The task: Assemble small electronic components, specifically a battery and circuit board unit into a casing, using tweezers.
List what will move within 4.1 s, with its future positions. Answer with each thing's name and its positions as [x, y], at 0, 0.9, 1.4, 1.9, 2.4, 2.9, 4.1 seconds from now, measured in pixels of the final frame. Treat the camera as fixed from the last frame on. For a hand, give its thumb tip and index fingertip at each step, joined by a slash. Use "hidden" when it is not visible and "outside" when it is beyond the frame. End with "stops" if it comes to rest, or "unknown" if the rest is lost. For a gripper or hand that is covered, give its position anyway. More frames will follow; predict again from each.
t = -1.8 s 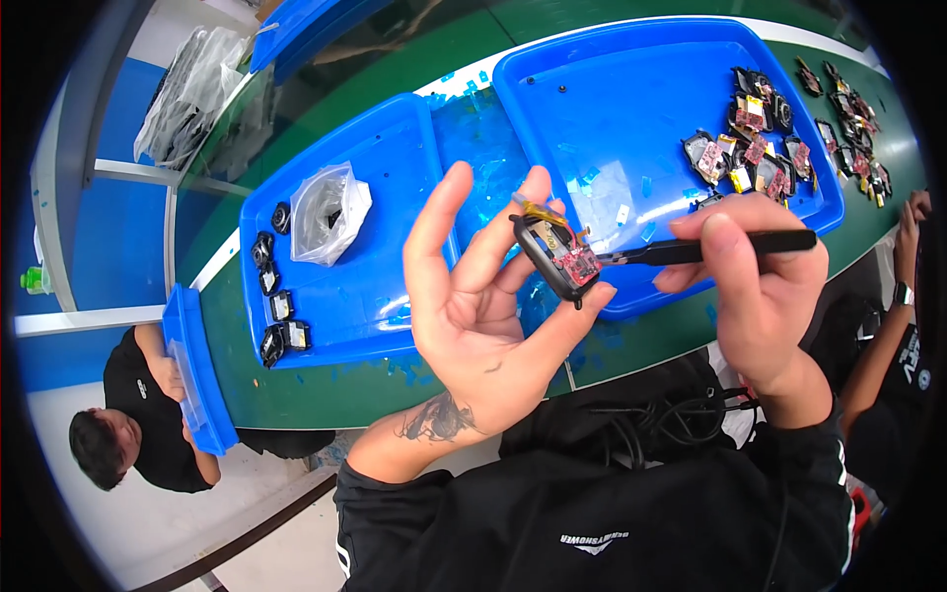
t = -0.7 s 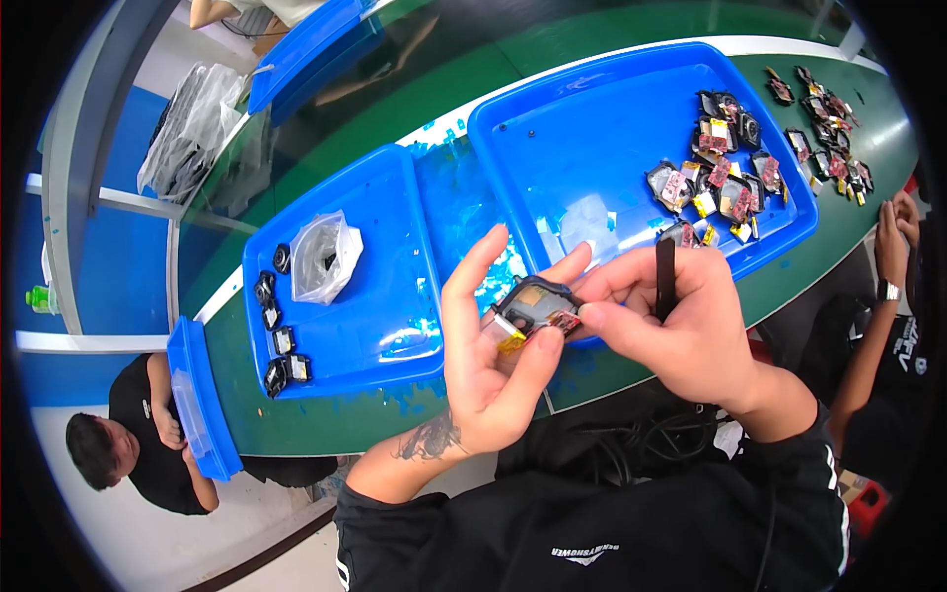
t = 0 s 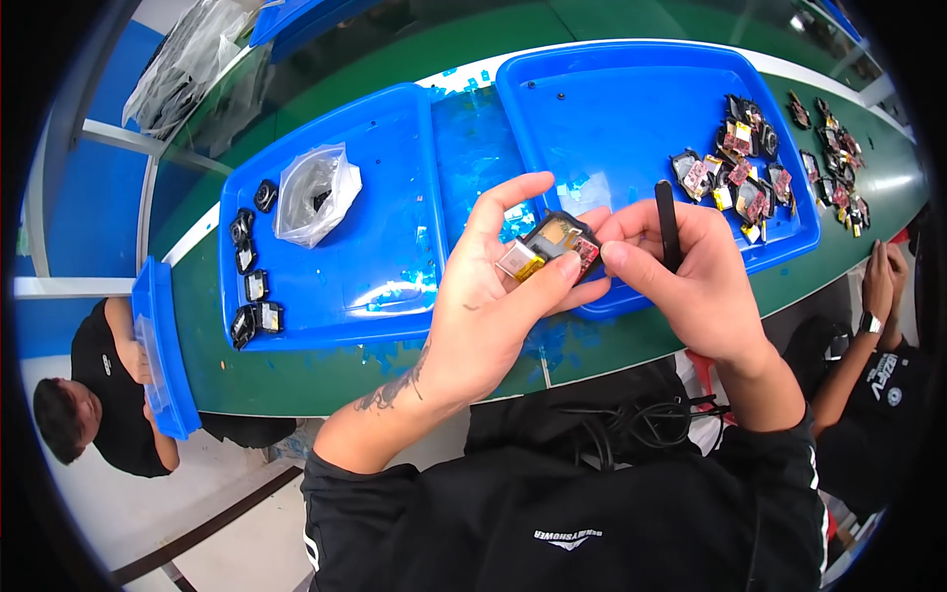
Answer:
black tweezers: [669, 229] [678, 226] [671, 229] [667, 222] [657, 189] outside outside
black casing with red circuit board and battery: [556, 249] [559, 245] [553, 253] [533, 251] [520, 237] outside outside
left hand: [575, 255]/[547, 177] [580, 259]/[575, 249] [570, 263]/[560, 258] [563, 253]/[525, 208] [555, 249]/[505, 135] unknown
right hand: [608, 252]/[602, 255] [613, 238]/[612, 232] [603, 243]/[601, 233] [600, 246]/[597, 227] [594, 215]/[593, 203] [595, 11]/[597, 13] [638, 2]/[655, 9]

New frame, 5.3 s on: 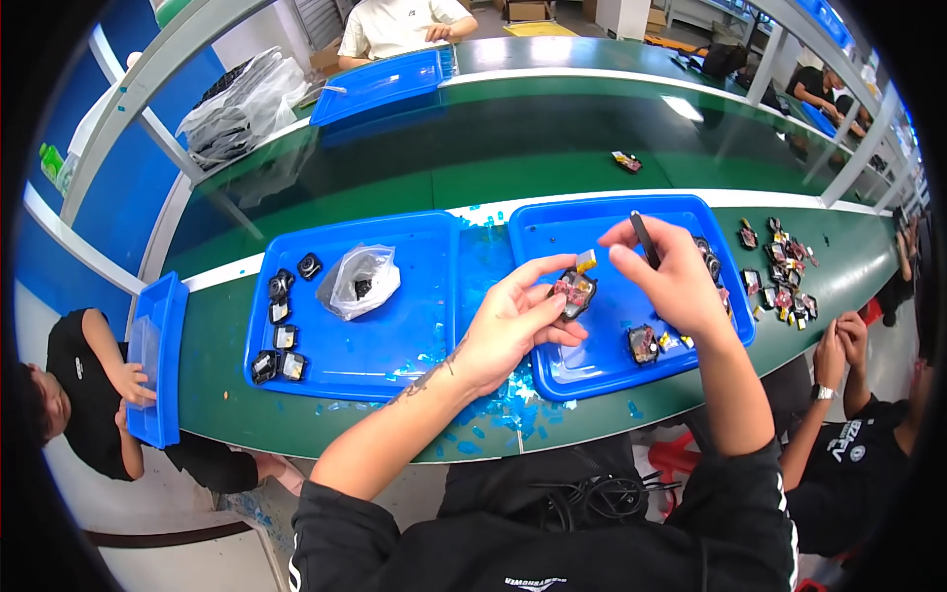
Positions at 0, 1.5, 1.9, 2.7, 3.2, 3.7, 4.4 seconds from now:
black tweezers: [645, 241] [604, 274] [621, 282] [606, 338] [630, 300] [619, 339] [490, 210]
black casing with red circuit board and battery: [573, 292] [552, 302] [557, 307] [571, 319] [575, 313] [593, 312] [598, 319]
left hand: [563, 299]/[571, 264] [549, 311]/[540, 280] [568, 325]/[560, 286] [578, 330]/[573, 316] [575, 330]/[574, 317] [583, 321]/[579, 313] [596, 341]/[595, 334]
right hand: [601, 255]/[600, 252] [567, 293]/[568, 292] [581, 295]/[578, 300] [606, 324]/[597, 305] [600, 305]/[599, 297] [612, 320]/[597, 298] [474, 234]/[481, 223]

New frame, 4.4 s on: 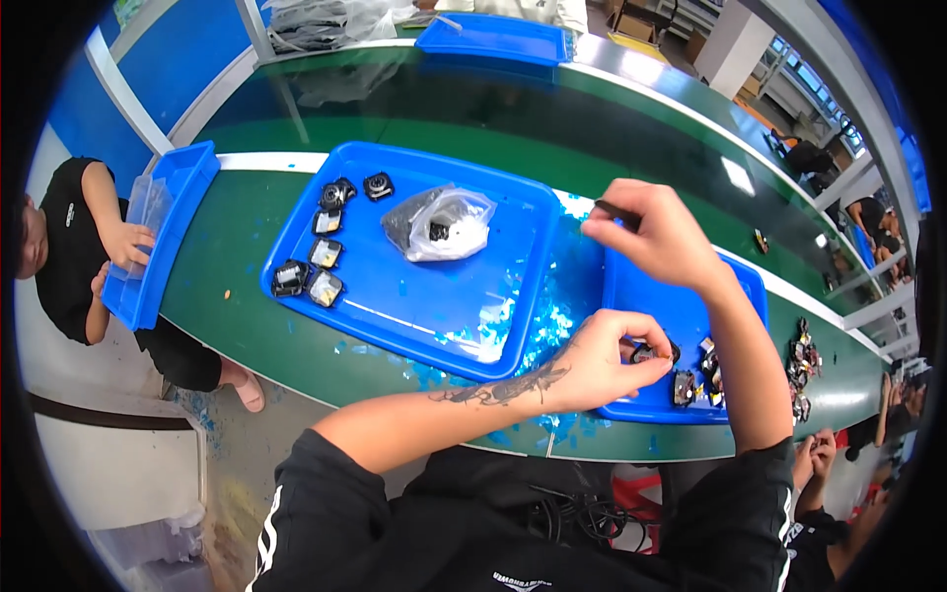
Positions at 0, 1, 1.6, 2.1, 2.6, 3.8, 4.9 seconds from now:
black tweezers: [618, 215] [675, 357] [674, 357] [704, 333] [554, 227] hidden [702, 353]
black casing with red circuit board and battery: [653, 352] [629, 305] [632, 308] [637, 303] [657, 363] [633, 381] [644, 329]
left hand: [665, 376]/[664, 369] [638, 329]/[643, 317] [641, 332]/[647, 318] [643, 330]/[650, 316] [655, 381]/[655, 374] [633, 400]/[642, 392] [653, 355]/[657, 347]
right hand: [596, 231]/[601, 222] [672, 328]/[676, 313] [657, 340]/[667, 326] [666, 329]/[671, 328] [565, 236]/[566, 225] [445, 239]/[447, 227] [670, 343]/[661, 337]

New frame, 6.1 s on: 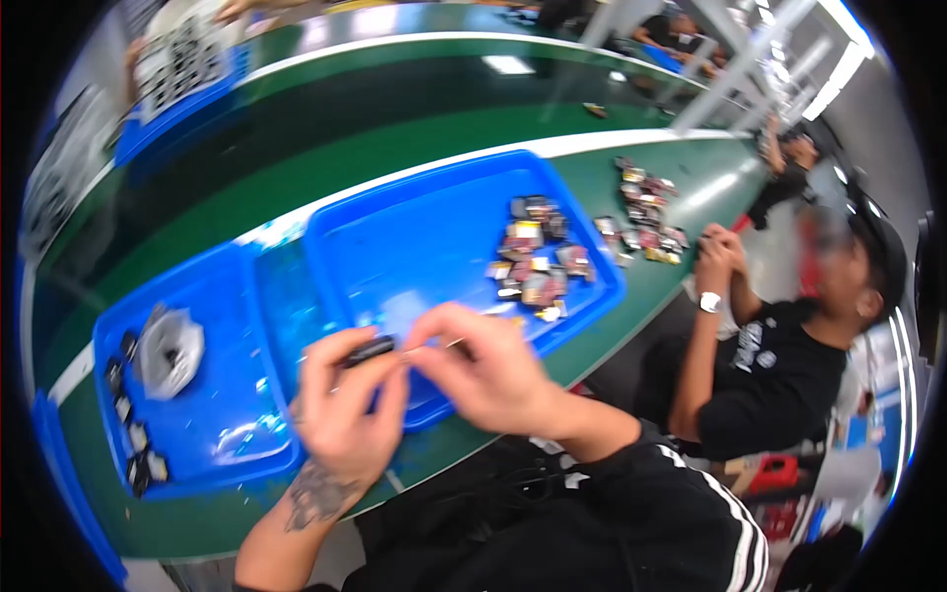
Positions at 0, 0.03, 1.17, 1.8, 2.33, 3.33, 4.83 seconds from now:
black tweezers: [459, 348] [448, 354] [517, 355] [503, 324] [505, 320] [570, 330] hidden
black casing with red circuit board and battery: [368, 352] [363, 347] [412, 338] [414, 341] [409, 339] [389, 330] [419, 369]
left hand: [393, 365]/[392, 353] [393, 365]/[391, 352] [433, 367]/[435, 342] [436, 373]/[438, 353] [432, 370]/[439, 351] [373, 323]/[389, 311] [413, 356]/[422, 352]
right hand: [412, 354]/[413, 341] [414, 357]/[413, 342] [449, 344]/[446, 329] [450, 353]/[444, 345] [455, 346]/[444, 336] [509, 358]/[507, 314] [462, 391]/[453, 376]

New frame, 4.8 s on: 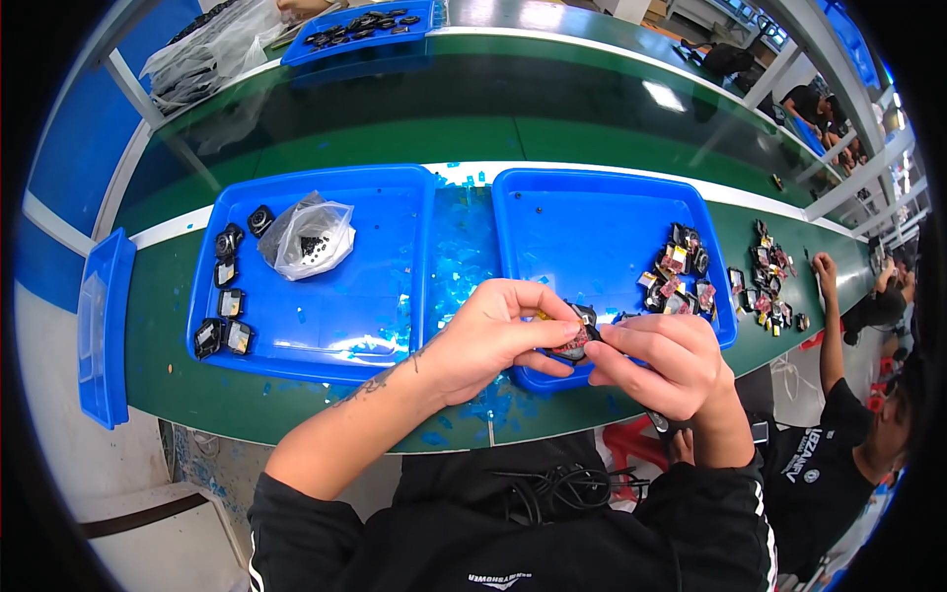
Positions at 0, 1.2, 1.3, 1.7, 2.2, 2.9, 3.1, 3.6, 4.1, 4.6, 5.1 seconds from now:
black tweezers: hidden [683, 293] [691, 289] [678, 288] [678, 299] [671, 316] [667, 323] [664, 316] [661, 313] [657, 317] [654, 321]
black casing with red circuit board and battery: [573, 334] [575, 286] [577, 286] [578, 296] [575, 296] [572, 301] [568, 303] [560, 300] stops
left hand: [572, 322]/[577, 322] [577, 306]/[565, 245] [578, 304]/[567, 247] [580, 322]/[554, 236] [573, 334]/[531, 215] [571, 343]/[531, 241] [567, 342]/[528, 251] [563, 335]/[523, 255] [566, 335]/[527, 258] [562, 340]/[524, 267] [563, 338]/[525, 273]
right hand: [600, 367]/[606, 348] [677, 276]/[659, 272] [689, 276]/[671, 270] [677, 272]/[657, 270] [675, 285]/[651, 285] [655, 309]/[646, 304] [642, 317]/[641, 307] [658, 306]/[645, 300] [663, 304]/[646, 298] [650, 312]/[640, 305] [631, 318]/[631, 309]

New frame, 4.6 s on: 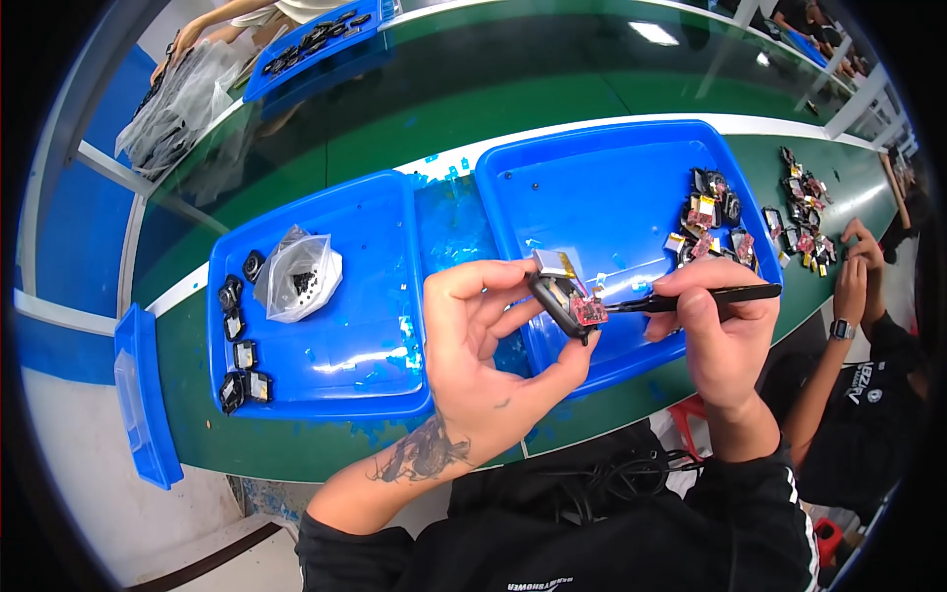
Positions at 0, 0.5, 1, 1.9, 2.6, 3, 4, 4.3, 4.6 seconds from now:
black tweezers: [690, 299] [687, 305] [685, 315] [688, 287] [694, 315] [691, 319] [679, 317] [676, 310] [672, 307]
left hand: [581, 341]/[513, 270] [581, 339]/[517, 277] [583, 340]/[515, 288] [582, 339]/[509, 277] [585, 349]/[517, 291] [582, 346]/[515, 291] [583, 345]/[509, 290] [585, 352]/[515, 297] [584, 347]/[520, 299]
right hand: [680, 295]/[668, 286] [658, 305]/[657, 294] [636, 328]/[640, 302] [684, 276]/[665, 272] [652, 319]/[656, 302] [640, 325]/[648, 303] [682, 315]/[664, 299] [685, 296]/[654, 294] [681, 289]/[650, 292]

